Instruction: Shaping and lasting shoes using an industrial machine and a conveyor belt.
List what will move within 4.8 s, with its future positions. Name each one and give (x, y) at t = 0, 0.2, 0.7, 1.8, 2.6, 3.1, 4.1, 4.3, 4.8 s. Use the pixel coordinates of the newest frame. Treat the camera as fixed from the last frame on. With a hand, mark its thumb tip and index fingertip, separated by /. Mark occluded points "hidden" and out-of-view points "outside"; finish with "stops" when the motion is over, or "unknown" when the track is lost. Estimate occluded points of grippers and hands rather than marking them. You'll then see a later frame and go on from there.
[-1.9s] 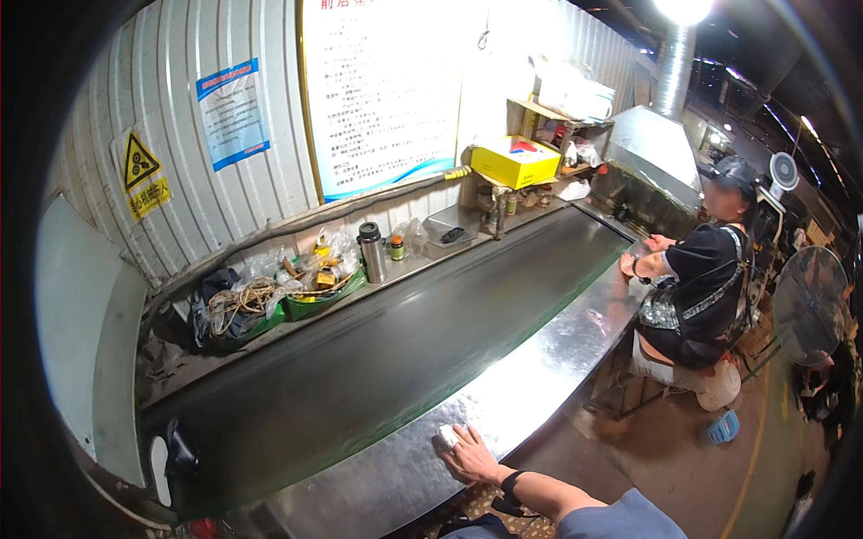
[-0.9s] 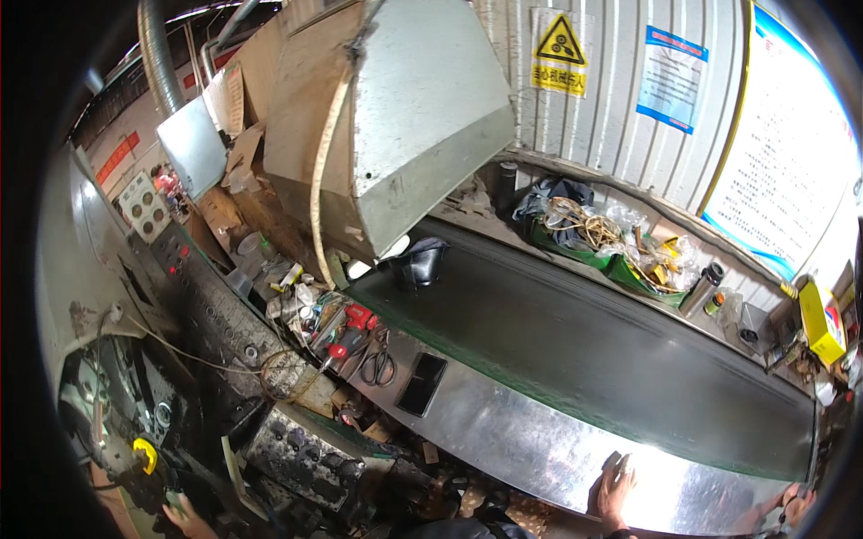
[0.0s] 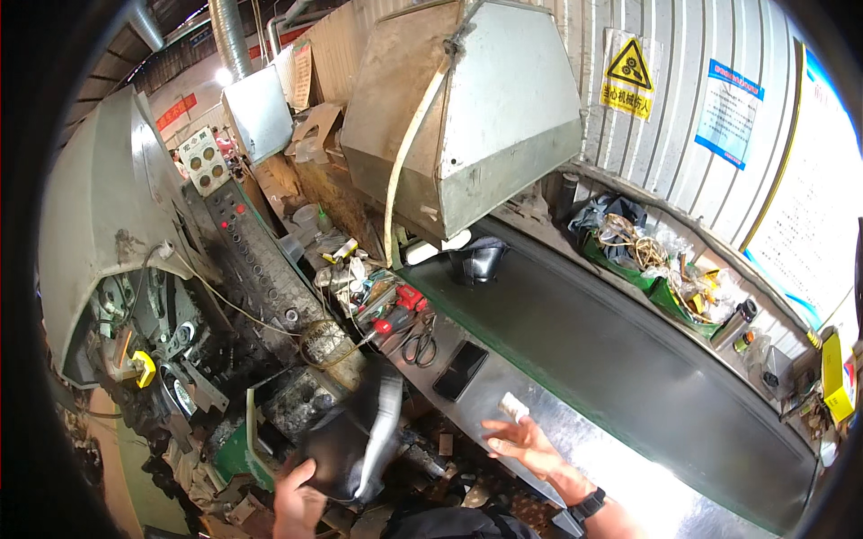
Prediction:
black leather shoe on a last: (351, 442) (446, 450) (697, 469) (768, 436) (768, 436) (768, 436) hidden hidden hidden
black leather shoe upper: (479, 259) (479, 259) (479, 259) (496, 252) (573, 390) (606, 468) (566, 464) (570, 469) (551, 470)
pale green shoe last with white insole: (434, 248) (434, 248) (434, 248) (434, 248) (486, 266) (573, 408) (556, 501) (552, 506) (542, 517)
left hand: (314, 459)/(317, 444) (363, 445)/(389, 446) (483, 450)/(485, 444) (504, 281)/(496, 276) (467, 304)/(464, 269) (540, 478)/(556, 475) (561, 420)/(552, 419) (577, 451)/(559, 425) (550, 425)/(535, 425)
right hand: (498, 446)/(504, 410) (499, 455)/(512, 399) (721, 479)/(740, 470) (586, 420)/(605, 418) (593, 428)/(609, 435) (619, 511)/(630, 496) (524, 525)/(575, 501) (520, 530)/(562, 504) (567, 494)/(589, 480)

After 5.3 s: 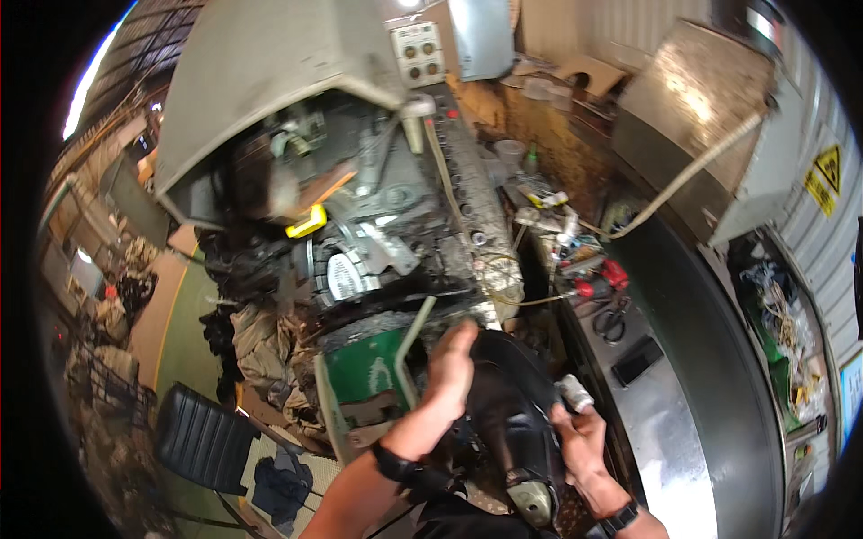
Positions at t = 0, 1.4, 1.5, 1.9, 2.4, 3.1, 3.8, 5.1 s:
black leather shoe upper: (512, 411) (328, 295) (329, 294) (328, 299) (328, 299) (328, 299) hidden hidden
pale green shoe last with white insole: (530, 499) (328, 340) (328, 339) (334, 348) (334, 348) (334, 348) hidden hidden
left hand: (464, 323)/(478, 328) (344, 330)/(351, 333) (345, 329)/(352, 333) (306, 376)/(315, 377) (298, 376)/(308, 376) (575, 443)/(576, 440) (608, 408)/(616, 399) unknown
right hand: (555, 408)/(559, 395) (389, 307)/(389, 305) (387, 307)/(387, 306) (470, 320)/(469, 321) (582, 443)/(581, 440) (658, 474)/(661, 469) (648, 535)/(660, 528) (668, 513)/(666, 519)

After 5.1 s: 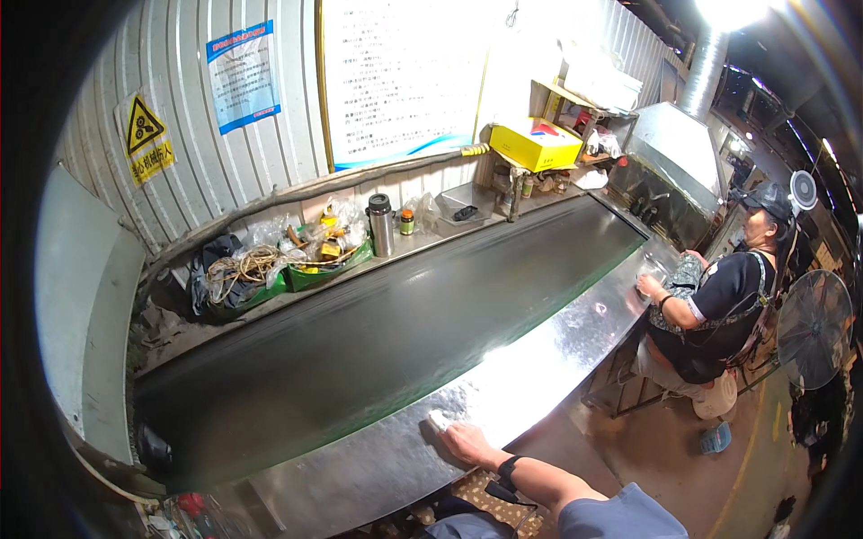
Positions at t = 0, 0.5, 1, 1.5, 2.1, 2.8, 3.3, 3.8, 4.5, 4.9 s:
black leather shoe upper: hidden hidden hidden hidden outside (470, 285) stops
pale green shoe last with white insole: hidden hidden hidden hidden outside (486, 392) (547, 283) stops
black leather shoe upper: (152, 447) (152, 447) (152, 447) (152, 447) (152, 447) (152, 447) (200, 433) (295, 428) (385, 433) (387, 472)
right hand: (441, 438)/(449, 436) (427, 442)/(423, 436) (312, 472)/(303, 465) (306, 483)/(297, 477) (310, 497)/(300, 493) (468, 365)/(477, 342) (309, 429)/(322, 421) (333, 424)/(346, 409) (437, 433)/(434, 421) (445, 491)/(443, 472)

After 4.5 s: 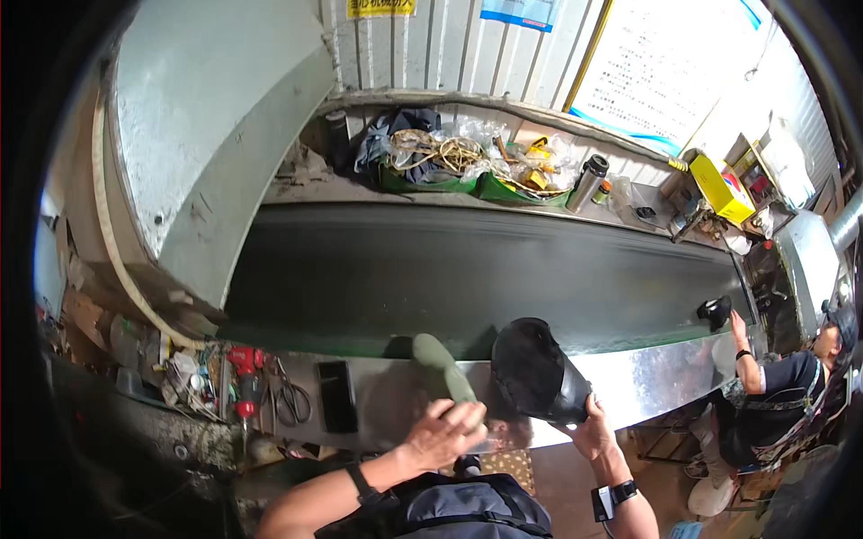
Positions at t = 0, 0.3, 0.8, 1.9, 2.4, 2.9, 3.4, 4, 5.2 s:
black leather shoe upper: (539, 373) (532, 413) (476, 413) (436, 500) outside outside outside stops
pale green shoe last with white insole: (445, 373) (459, 376) (506, 443) outside outside outside outside outside outside
left hand: (460, 431)/(468, 417) (473, 386)/(483, 394) (441, 354)/(432, 369) (370, 470)/(358, 470) unknown
right hand: (587, 394)/(579, 382) (570, 450)/(576, 432) (502, 469)/(525, 418) (450, 482)/(446, 446) outside outside outside outside outside/(279, 536)

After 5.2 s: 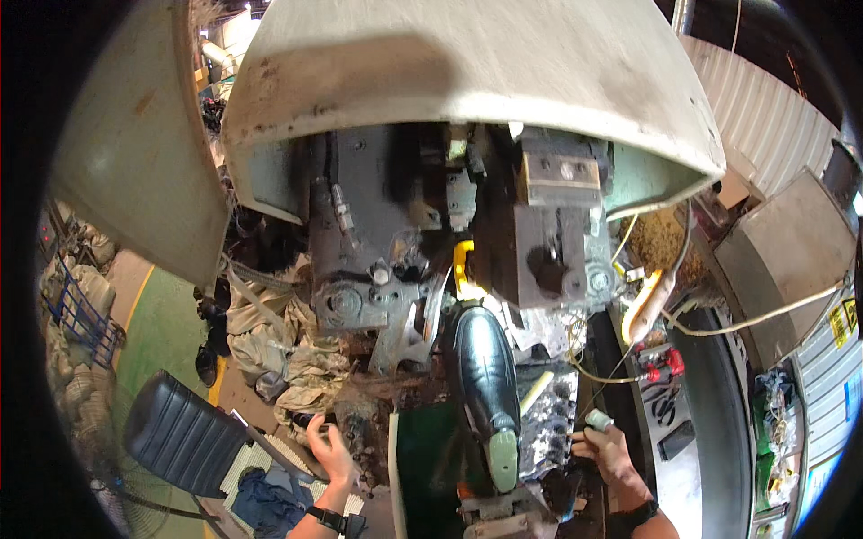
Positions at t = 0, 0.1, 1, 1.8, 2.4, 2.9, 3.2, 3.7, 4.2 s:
black leather shoe upper: (483, 371) (483, 371) (469, 373) (487, 389) stops
pale green shoe last with white insole: (503, 458) (503, 458) (466, 425) (493, 451) stops
left hand: (334, 427)/(327, 417) (370, 425)/(364, 411) (497, 436)/(456, 394) (510, 442)/(506, 429) (493, 443)/(489, 431) (501, 430)/(490, 427) (481, 428)/(446, 381) (452, 448)/(418, 410) (399, 451)/(394, 440)
right hand: (589, 431)/(587, 423) (579, 429)/(577, 420) (534, 426)/(537, 418) (537, 423)/(538, 415) (538, 421)/(539, 416) (543, 421)/(542, 414) (545, 416)/(542, 415) (551, 411)/(554, 412) (456, 457)/(509, 412)

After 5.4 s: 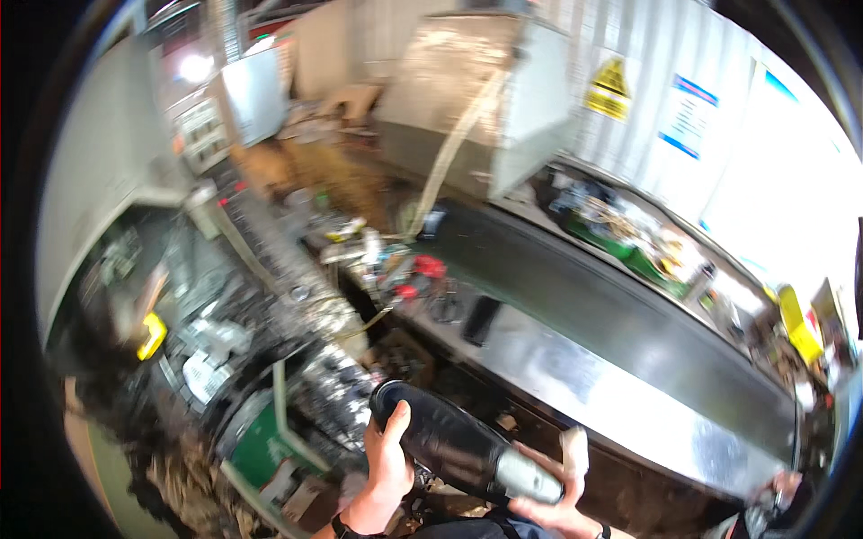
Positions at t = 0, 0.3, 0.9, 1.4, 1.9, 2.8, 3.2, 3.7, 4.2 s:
black leather shoe upper: (448, 438) (651, 397) (702, 382) (732, 370) hidden hidden hidden hidden hidden
pale green shoe last with white insole: (526, 478) (661, 420) (700, 386) (724, 362) hidden hidden hidden hidden hidden
left hand: (403, 404)/(407, 398) (507, 435)/(503, 422) (370, 379)/(374, 375) (524, 328)/(526, 327) (526, 370)/(529, 365) (513, 363)/(515, 347) (520, 359)/(522, 345) (522, 359)/(523, 345) (518, 365)/(521, 345)
right hand: (514, 503)/(554, 436) (681, 394)/(683, 393) (595, 399)/(569, 394) (577, 392)/(572, 389) (613, 425)/(613, 419) (616, 418)/(633, 410) (619, 419)/(632, 417) stops

